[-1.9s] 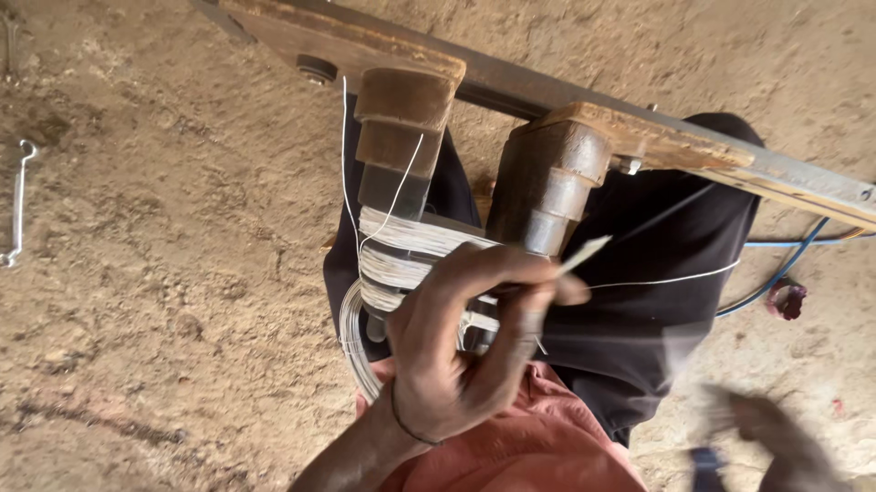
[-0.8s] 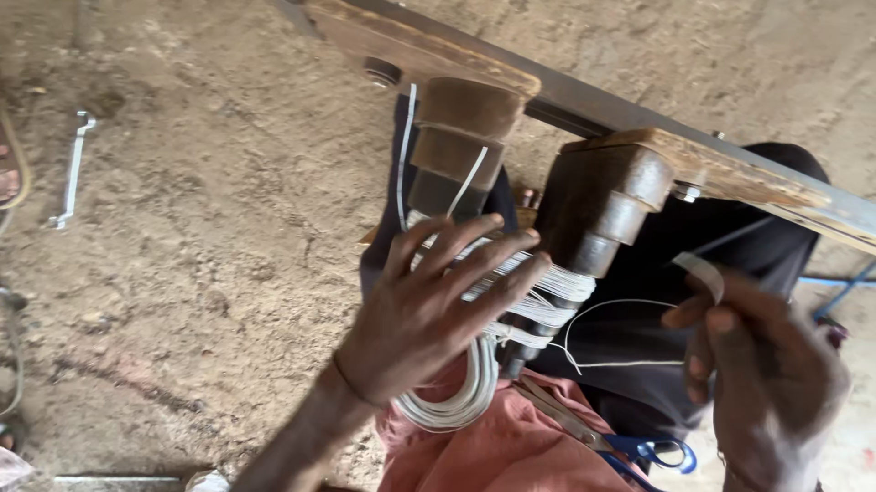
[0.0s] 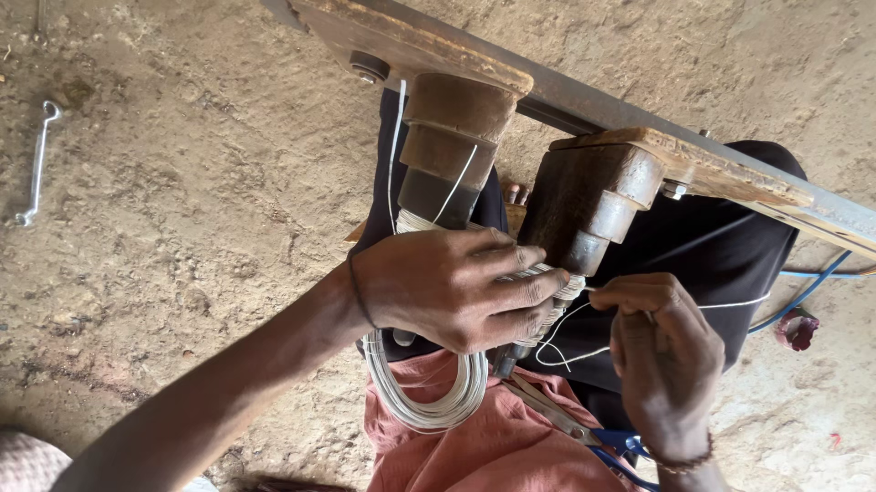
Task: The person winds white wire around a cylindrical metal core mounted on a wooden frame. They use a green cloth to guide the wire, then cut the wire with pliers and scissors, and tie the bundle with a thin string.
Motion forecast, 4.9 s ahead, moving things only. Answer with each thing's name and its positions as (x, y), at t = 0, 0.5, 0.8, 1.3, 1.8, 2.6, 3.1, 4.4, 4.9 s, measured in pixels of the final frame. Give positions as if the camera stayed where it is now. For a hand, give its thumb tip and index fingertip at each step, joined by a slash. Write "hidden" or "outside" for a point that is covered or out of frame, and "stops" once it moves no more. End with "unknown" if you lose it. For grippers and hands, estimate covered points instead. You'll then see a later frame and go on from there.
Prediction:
thin white tying string: (597, 291) (659, 303) (659, 303) (657, 304) (654, 302) (595, 275) (599, 335) (693, 312) (579, 337)
left hand: (528, 300)/(534, 294) (533, 303)/(548, 292) (529, 303)/(543, 295) (539, 297)/(559, 294) (511, 298)/(556, 294) (545, 304)/(569, 295) (498, 340)/(479, 288) (516, 227)/(506, 214) (517, 297)/(489, 272)
right hand: (627, 297)/(610, 296) (555, 306)/(586, 290) (554, 307)/(585, 293) (553, 303)/(579, 297) (552, 302)/(570, 296) (611, 285)/(614, 275) (610, 254)/(620, 242) (557, 301)/(532, 248) (556, 288)/(522, 261)

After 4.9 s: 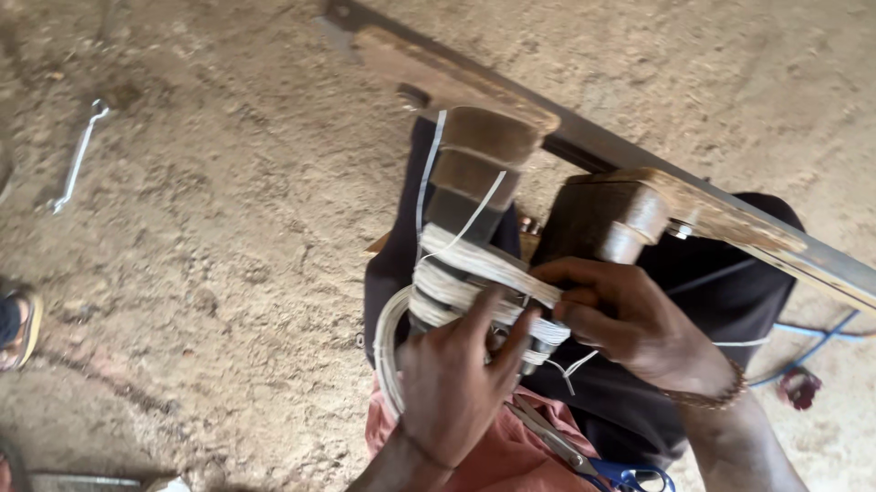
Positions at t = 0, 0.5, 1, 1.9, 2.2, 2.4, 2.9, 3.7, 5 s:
thin white tying string: (582, 362) (613, 320) (677, 341) (603, 129) (627, 169) (636, 170) (638, 171) (629, 171) (624, 170)
left hand: (525, 318)/(500, 293) (512, 320)/(505, 311) (540, 338)/(542, 331) (511, 294)/(503, 261) (511, 295)/(508, 273) (524, 304)/(519, 290) (491, 291)/(486, 272) (477, 269)/(488, 253) (516, 318)/(515, 295)
right hand: (563, 313)/(532, 285) (646, 350)/(643, 271) (774, 418)/(772, 332) (547, 306)/(547, 287) (540, 325)/(527, 314) (580, 251)/(566, 238) (514, 245)/(528, 213) (527, 357)/(531, 331) (545, 323)/(545, 323)

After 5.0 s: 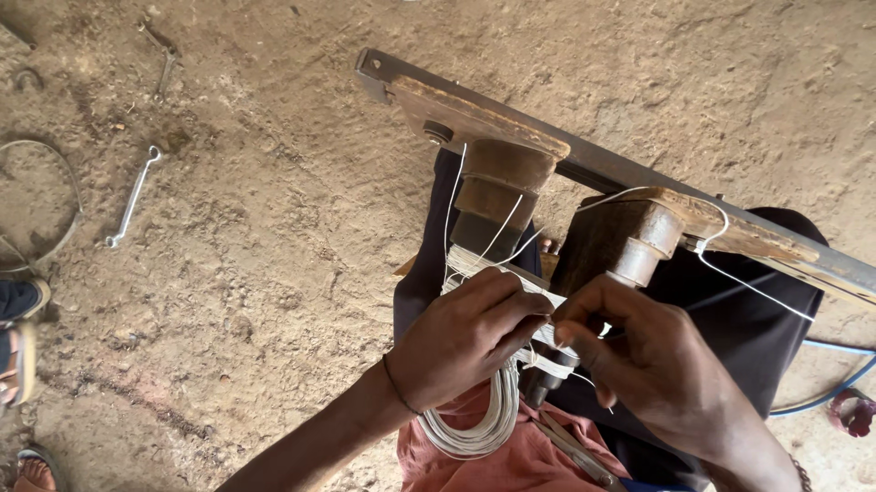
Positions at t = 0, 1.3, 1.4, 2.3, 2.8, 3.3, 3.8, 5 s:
left hand: (540, 333)/(538, 311) (515, 314)/(509, 299) (518, 316)/(512, 299) (526, 324)/(534, 307) (528, 324)/(535, 308) (529, 341)/(535, 315) (517, 323)/(516, 298) (491, 305)/(475, 292)
right hand: (569, 337)/(569, 337) (545, 330)/(545, 295) (538, 328)/(535, 297) (532, 335)/(552, 315) (554, 352)/(565, 325) (555, 334)/(559, 326) (532, 286)/(552, 280) (610, 414)/(623, 386)

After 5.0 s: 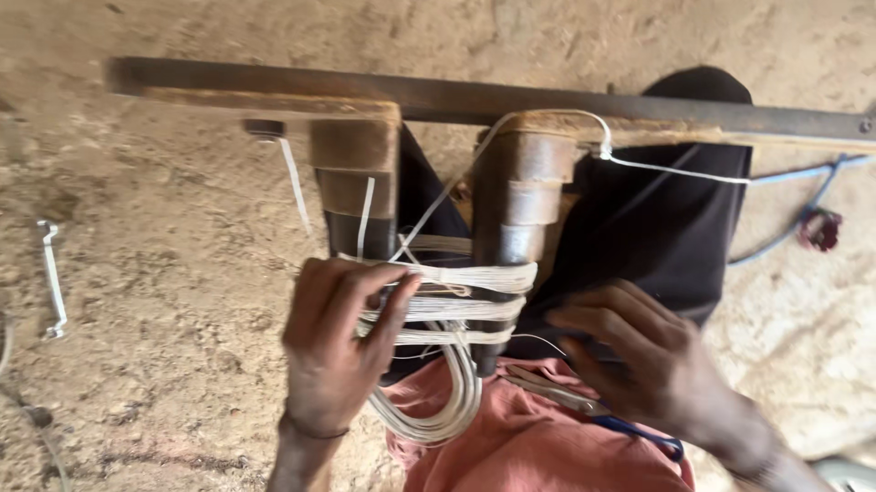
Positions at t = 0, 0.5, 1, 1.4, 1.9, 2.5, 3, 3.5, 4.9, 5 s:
blue-handled scissors: (589, 406) (589, 406) (622, 421) (553, 396) (480, 338) (591, 419) (575, 394) stops
thin white tying string: (527, 112) (530, 107) (525, 109) (527, 110) (521, 111) (512, 118) (502, 158) (525, 197) (555, 169) (554, 167)
left hand: (415, 288)/(394, 282) (437, 285)/(408, 279) (435, 291)/(405, 290) (431, 298)/(406, 293) (449, 311)/(426, 293) (380, 307)/(393, 285) (761, 466)/(741, 443) (517, 378)/(522, 376) (495, 341)/(461, 287) (495, 332)/(480, 298)
right hand: (570, 352)/(573, 323) (643, 445)/(639, 400) (660, 460)/(638, 406) (635, 445)/(555, 394) (544, 374)/(462, 372) (589, 461)/(585, 384) (685, 364)/(677, 331) (608, 375)/(590, 363) (503, 298)/(494, 278) (507, 298)/(495, 279)

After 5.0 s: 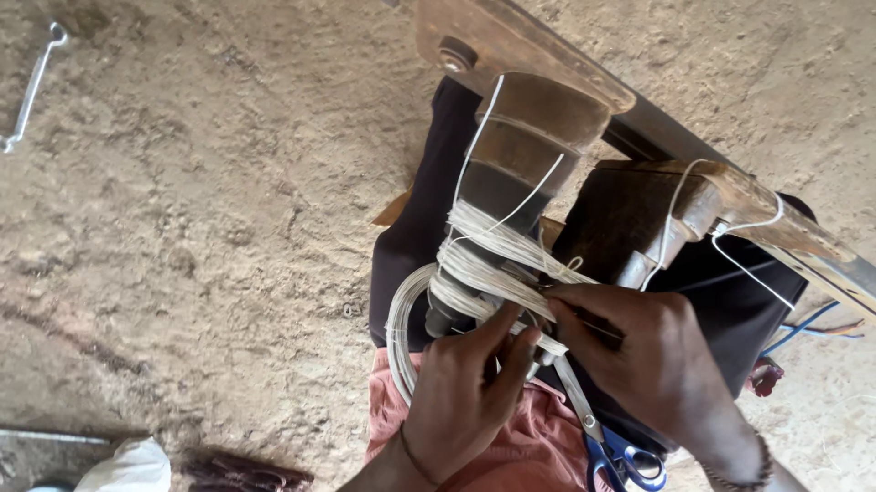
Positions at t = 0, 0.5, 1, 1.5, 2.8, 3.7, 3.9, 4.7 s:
thin white tying string: (668, 221) (663, 224) (657, 238) (653, 223) (608, 291) (506, 182) (617, 209) (652, 258)
left hand: (540, 344)/(531, 307) (538, 335)/(528, 327) (534, 291)/(530, 269) (521, 344)/(497, 306) (498, 327)/(501, 298) (528, 278)/(542, 267) (492, 294)/(517, 279) (500, 331)/(506, 318)
right hand: (562, 318)/(556, 297) (570, 329)/(556, 291) (557, 352)/(547, 297) (555, 321)/(529, 291) (579, 147)/(566, 76) (549, 151)/(539, 137) (613, 224)/(614, 194) (532, 343)/(532, 326)

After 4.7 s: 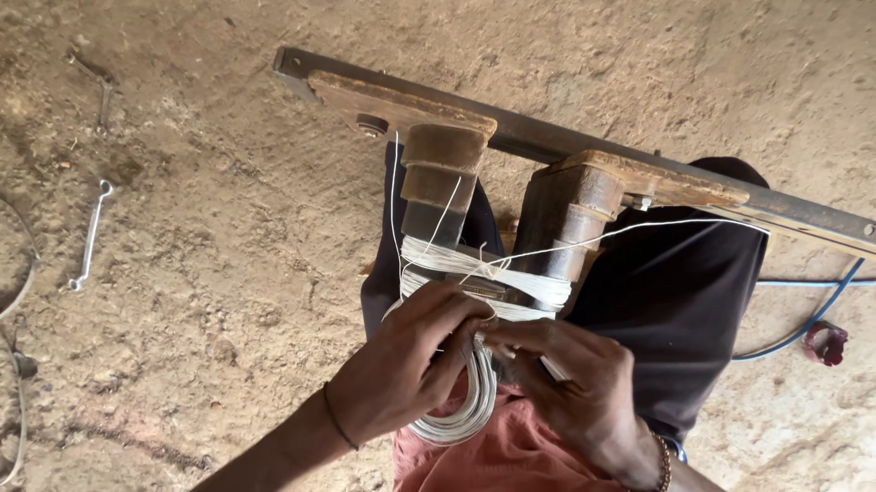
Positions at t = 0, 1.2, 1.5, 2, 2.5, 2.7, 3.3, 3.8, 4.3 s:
blue-handled scissors: (593, 420) (593, 420) (593, 420) (593, 420) (593, 420) (593, 420) (593, 420) (593, 420) (592, 399)
left hand: (474, 339)/(480, 328) (475, 322)/(465, 314) (474, 319)/(476, 307) (456, 310)/(473, 289) (483, 335)/(478, 327) (486, 343)/(474, 326) (475, 330)/(465, 317) (469, 330)/(459, 314) (450, 294)/(459, 269)
right hand: (505, 344)/(497, 328) (519, 339)/(511, 318) (486, 329)/(487, 293) (503, 372)/(494, 344) (499, 355)/(506, 341) (498, 321)/(507, 311) (510, 323)/(515, 297) (479, 344)/(499, 315) (569, 422)/(572, 380)

